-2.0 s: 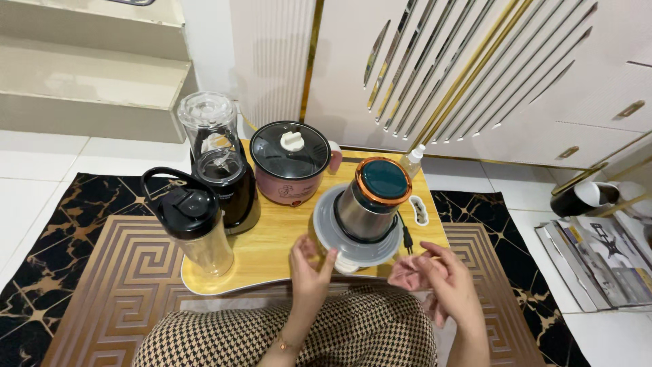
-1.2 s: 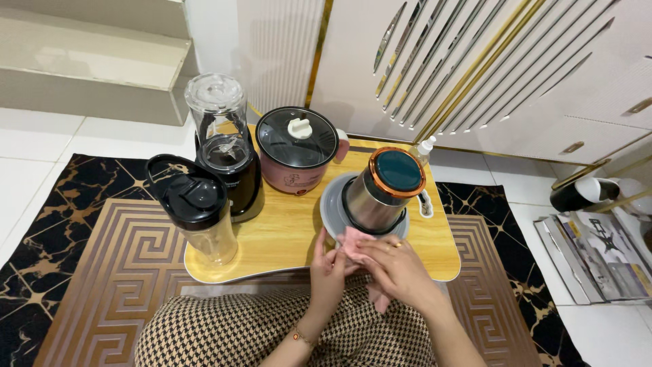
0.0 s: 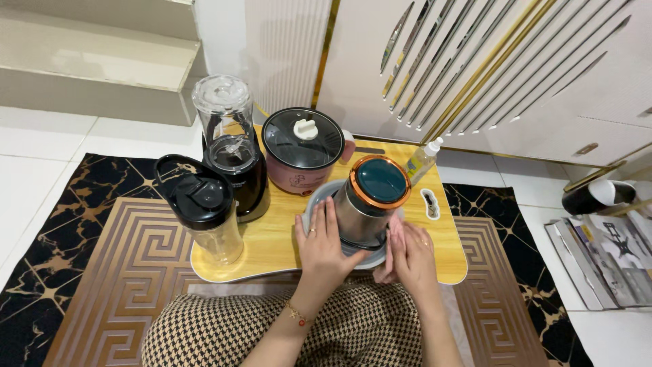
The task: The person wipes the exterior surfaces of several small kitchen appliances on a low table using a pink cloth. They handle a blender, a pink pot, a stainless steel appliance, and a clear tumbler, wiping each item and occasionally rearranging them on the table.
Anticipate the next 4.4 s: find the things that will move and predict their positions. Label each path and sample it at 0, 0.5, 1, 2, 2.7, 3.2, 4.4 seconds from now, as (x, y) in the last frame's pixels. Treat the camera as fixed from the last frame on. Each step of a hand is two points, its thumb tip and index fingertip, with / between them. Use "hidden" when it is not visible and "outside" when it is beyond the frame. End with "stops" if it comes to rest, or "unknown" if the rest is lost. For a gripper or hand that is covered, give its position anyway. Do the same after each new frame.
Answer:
pink cloth: (392, 248) (404, 223) (388, 267) (424, 271) (370, 204) (374, 261) (386, 261)
stainless steel chopper with teal top: (361, 214) (367, 221) (369, 215) (386, 219) (372, 208) (374, 194) (366, 197)
left hand: (368, 253)/(327, 200) (362, 251)/(325, 194) (359, 252)/(324, 192) (364, 250)/(328, 190) (360, 234)/(338, 173) (340, 203)/(330, 170) (349, 202)/(335, 176)
right hand: (396, 239)/(397, 228) (404, 182)/(397, 180) (395, 254)/(394, 241) (432, 257)/(422, 244) (382, 215)/(382, 196) (319, 253)/(324, 229) (362, 261)/(362, 244)

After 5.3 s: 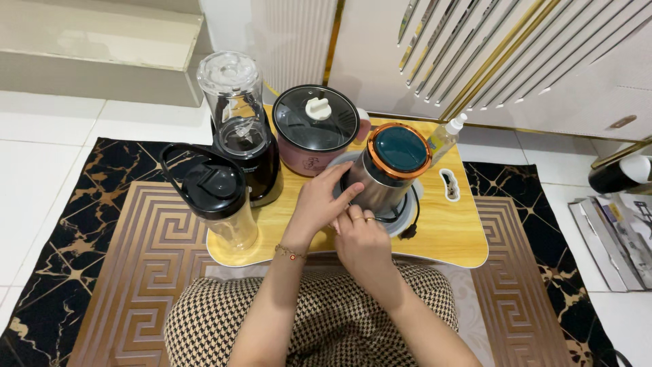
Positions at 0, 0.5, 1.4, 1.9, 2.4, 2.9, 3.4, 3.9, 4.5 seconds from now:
pink cloth: (341, 224) (422, 256) (366, 228) (284, 197) (298, 288) (329, 272) (354, 231) (390, 234) (348, 257)
stainless steel chopper with teal top: (378, 188) (398, 188) stops
clear tumbler with black lid: (225, 207) (225, 207) (294, 205) (301, 186) (302, 202) (314, 221) (336, 236) (346, 253) (266, 252)
left hand: (362, 189)/(349, 164) (348, 206)/(332, 172) (311, 230)/(266, 198) (315, 234)/(307, 213) (279, 245)/(305, 221) (329, 263)/(287, 214) (350, 288)/(312, 232) (361, 306)/(317, 243) (284, 276)/(241, 242)
right hand: (338, 227)/(340, 217) (431, 242)/(422, 221) (363, 214)/(357, 185) (307, 202)/(305, 181) (303, 306)/(289, 295) (330, 242)/(346, 198) (340, 229)/(356, 201) (430, 192)/(395, 195) (360, 248)/(335, 233)

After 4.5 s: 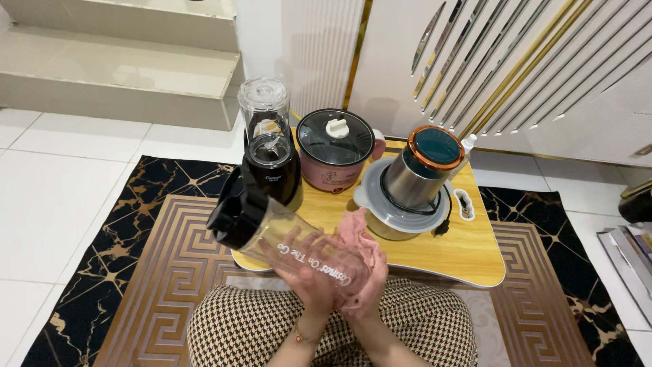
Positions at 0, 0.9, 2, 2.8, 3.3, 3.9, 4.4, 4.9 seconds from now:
pink cloth: (365, 260) (344, 149) (365, 207) (432, 262) (446, 232) (460, 224) stops
stainless steel chopper with teal top: (411, 187) (411, 187) (411, 187) (411, 187) (411, 187) (423, 187) (410, 184) (418, 171)
clear tumbler with black lid: (290, 248) (297, 215) (307, 197) (331, 187) (333, 188) (335, 183) (285, 209) (258, 212)
left hand: (306, 267)/(268, 239) (320, 238)/(273, 217) (326, 223)/(284, 204) (347, 215)/(307, 193) (353, 222)/(311, 202) (350, 217)/(314, 195) (307, 238)/(269, 216) (288, 243)/(251, 219)
right hand: (376, 251)/(353, 238) (354, 132)/(363, 113) (332, 227)/(333, 214) (463, 240)/(457, 232) (451, 204)/(462, 188) (438, 219)/(453, 198) (370, 230)/(380, 218) (383, 211)/(378, 196)

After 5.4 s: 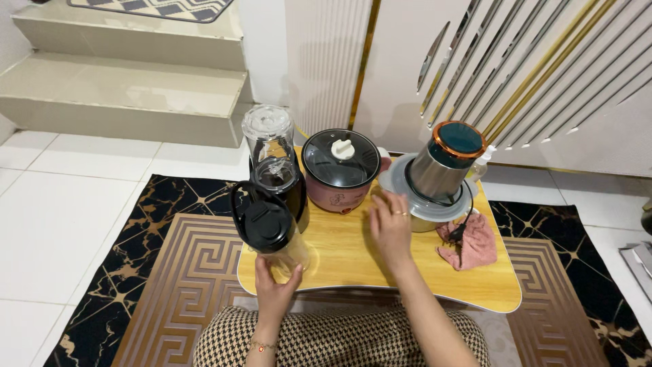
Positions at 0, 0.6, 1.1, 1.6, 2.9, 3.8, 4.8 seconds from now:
clear tumbler with black lid: (277, 241) (244, 235) (234, 243) (255, 182) (269, 245) (301, 227) (315, 223)
black blender with clear jar: (275, 171) (279, 173) (291, 198) (324, 231) (265, 184) (258, 186) (266, 176)
left hand: (302, 267)/(276, 251) (273, 267)/(235, 249) (265, 270)/(223, 248) (271, 218)/(239, 191) (296, 277)/(255, 254) (304, 256)/(238, 227) (288, 226)/(235, 197)
right hand: (369, 212)/(373, 201) (271, 221)/(310, 175) (284, 246)/(319, 192) (309, 282)/(341, 225) (278, 230)/(296, 185) (350, 190)/(354, 179) (303, 253)/(331, 212)

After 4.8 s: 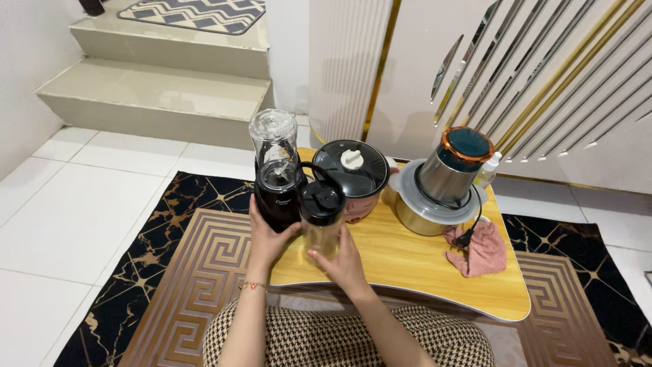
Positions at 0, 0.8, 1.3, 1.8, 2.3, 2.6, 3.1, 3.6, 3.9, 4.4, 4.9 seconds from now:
clear tumbler with black lid: (321, 222) (421, 224) (377, 233) (344, 227) (344, 227) (344, 227) (344, 227) (344, 227) (344, 227) (344, 227) (357, 184)
black blender with clear jar: (278, 175) (287, 211) (287, 201) (285, 206) (287, 207) (287, 207) (287, 207) (286, 201) (289, 206) (248, 192) (182, 97)
pink pot with glass lid: (350, 179) (350, 179) (350, 179) (350, 179) (341, 175) (346, 163) (464, 156) (418, 263) (410, 255) (404, 251) (404, 251)
left hand: (297, 224)/(249, 194) (306, 259)/(256, 226) (311, 249)/(255, 225) (309, 247)/(248, 216) (323, 257)/(265, 234) (331, 264)/(275, 241) (332, 266)/(274, 242) (311, 234)/(244, 208) (316, 234)/(253, 200) (281, 214)/(224, 187) (237, 138)/(141, 96)
right hand: (307, 250)/(338, 214) (396, 249)/(422, 226) (358, 264)/(375, 240) (396, 201)/(399, 177) (382, 174)/(374, 163) (388, 163)/(385, 143) (533, 192)/(547, 164) (476, 286)/(482, 260) (460, 275)/(464, 250) (342, 248)/(378, 172) (364, 181)/(388, 134)

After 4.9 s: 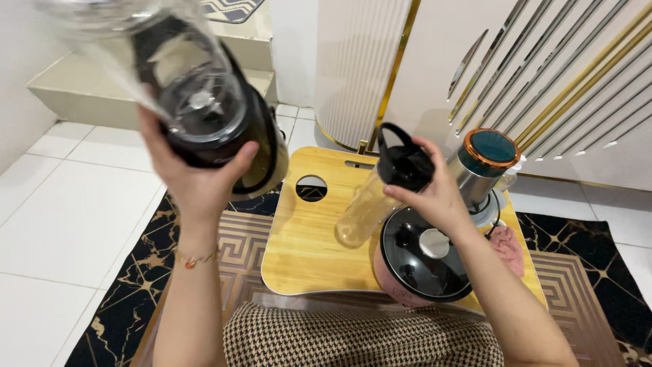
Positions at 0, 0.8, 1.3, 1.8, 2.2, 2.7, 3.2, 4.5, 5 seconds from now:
stainless steel chopper with teal top: (475, 181) (475, 181) (475, 181) (475, 181) (475, 181) (475, 181) (454, 186) outside hidden
clear tumbler with black lid: (382, 197) (392, 168) (395, 148) (398, 150) (423, 144) (423, 144) (423, 144) (423, 144) (408, 132)
black blender with clear jar: (199, 107) (353, 139) (351, 144) (358, 139) (360, 144) stops
pink pot with glass lid: (423, 258) (423, 258) (423, 258) (423, 258) (423, 258) (374, 226) (384, 221) (553, 237) (553, 237)
left hand: (256, 149)/(151, 104) (362, 163)/(334, 123) (360, 170)/(331, 127) (371, 165)/(333, 126) (386, 255)/(351, 205) (369, 264)/(332, 214) (372, 259)/(338, 214) (335, 185)/(331, 176) (357, 216)/(343, 199)
right hand: (386, 192)/(411, 141) (386, 176)/(412, 142) (388, 148)/(416, 121) (388, 151)/(418, 118) (467, 258)/(471, 225) (451, 229)/(473, 221) (438, 238)/(471, 226) (473, 60)/(494, 32) (397, 142)/(409, 118)

